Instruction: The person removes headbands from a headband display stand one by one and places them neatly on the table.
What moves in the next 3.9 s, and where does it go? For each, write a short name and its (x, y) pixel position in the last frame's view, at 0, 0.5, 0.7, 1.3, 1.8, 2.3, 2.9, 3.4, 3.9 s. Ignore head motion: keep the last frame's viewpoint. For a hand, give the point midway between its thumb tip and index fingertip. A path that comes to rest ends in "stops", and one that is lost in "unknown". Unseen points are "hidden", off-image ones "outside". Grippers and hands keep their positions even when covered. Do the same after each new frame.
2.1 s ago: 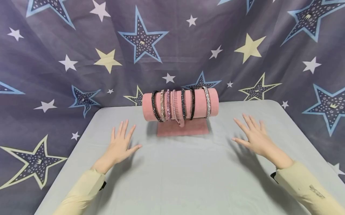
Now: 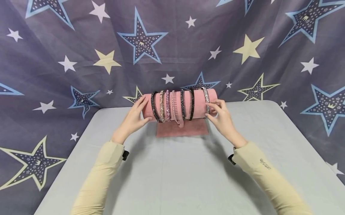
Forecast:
silver rhinestone headband: (207, 102) (207, 100) (207, 100) (213, 99) (219, 98) (227, 97) (232, 103) (235, 108) (233, 111)
right hand: (202, 109) (202, 108) (203, 107) (208, 106) (214, 105) (223, 104) (229, 105) (228, 107) (231, 105)

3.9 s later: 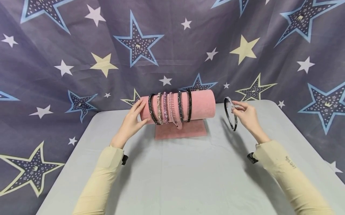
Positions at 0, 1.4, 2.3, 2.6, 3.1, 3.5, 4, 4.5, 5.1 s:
silver rhinestone headband: (231, 111) (226, 108) (226, 113) stops
right hand: (228, 105) (231, 109) (232, 115) (232, 117) (232, 117) (231, 111) (228, 108) (222, 107) (205, 110)

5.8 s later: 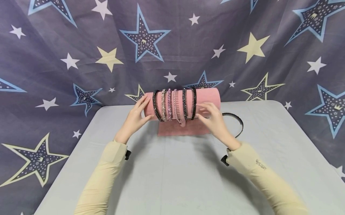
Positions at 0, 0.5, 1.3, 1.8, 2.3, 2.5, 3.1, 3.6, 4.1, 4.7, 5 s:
plain black toothed headband: (194, 103) (194, 103) (194, 101) (195, 101) (199, 100) (202, 99) (210, 98) (216, 97) (221, 97) (226, 95) (229, 95)
right hand: (193, 110) (189, 110) (188, 109) (190, 108) (194, 107) (197, 107) (205, 106) (210, 105) (215, 105) (221, 103) (225, 102)

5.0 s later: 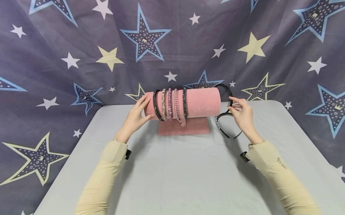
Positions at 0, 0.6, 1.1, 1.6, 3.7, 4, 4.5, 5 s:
plain black toothed headband: (230, 94) (237, 89) (241, 92) (250, 94) (264, 110) (264, 111) (263, 114) (263, 116)
right hand: (226, 102) (238, 103) (248, 104) (256, 104) (270, 118) (269, 120) stops

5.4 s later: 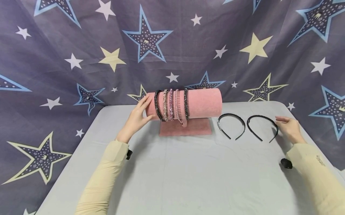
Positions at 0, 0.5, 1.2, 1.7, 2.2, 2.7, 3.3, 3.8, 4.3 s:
right hand: (271, 119) (261, 113) (243, 107) (222, 108) (202, 110) (190, 112) (183, 111) (181, 110) (180, 110)

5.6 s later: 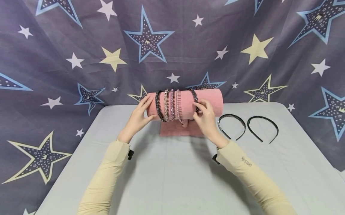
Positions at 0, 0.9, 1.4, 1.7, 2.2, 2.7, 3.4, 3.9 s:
dark sparkly beaded headband: (196, 100) (211, 97) (218, 96) (222, 97) (224, 96) (224, 97) (232, 91) (239, 89)
right hand: (191, 107) (207, 104) (214, 104) (218, 103) (221, 103) (222, 101) (231, 99) (242, 100)

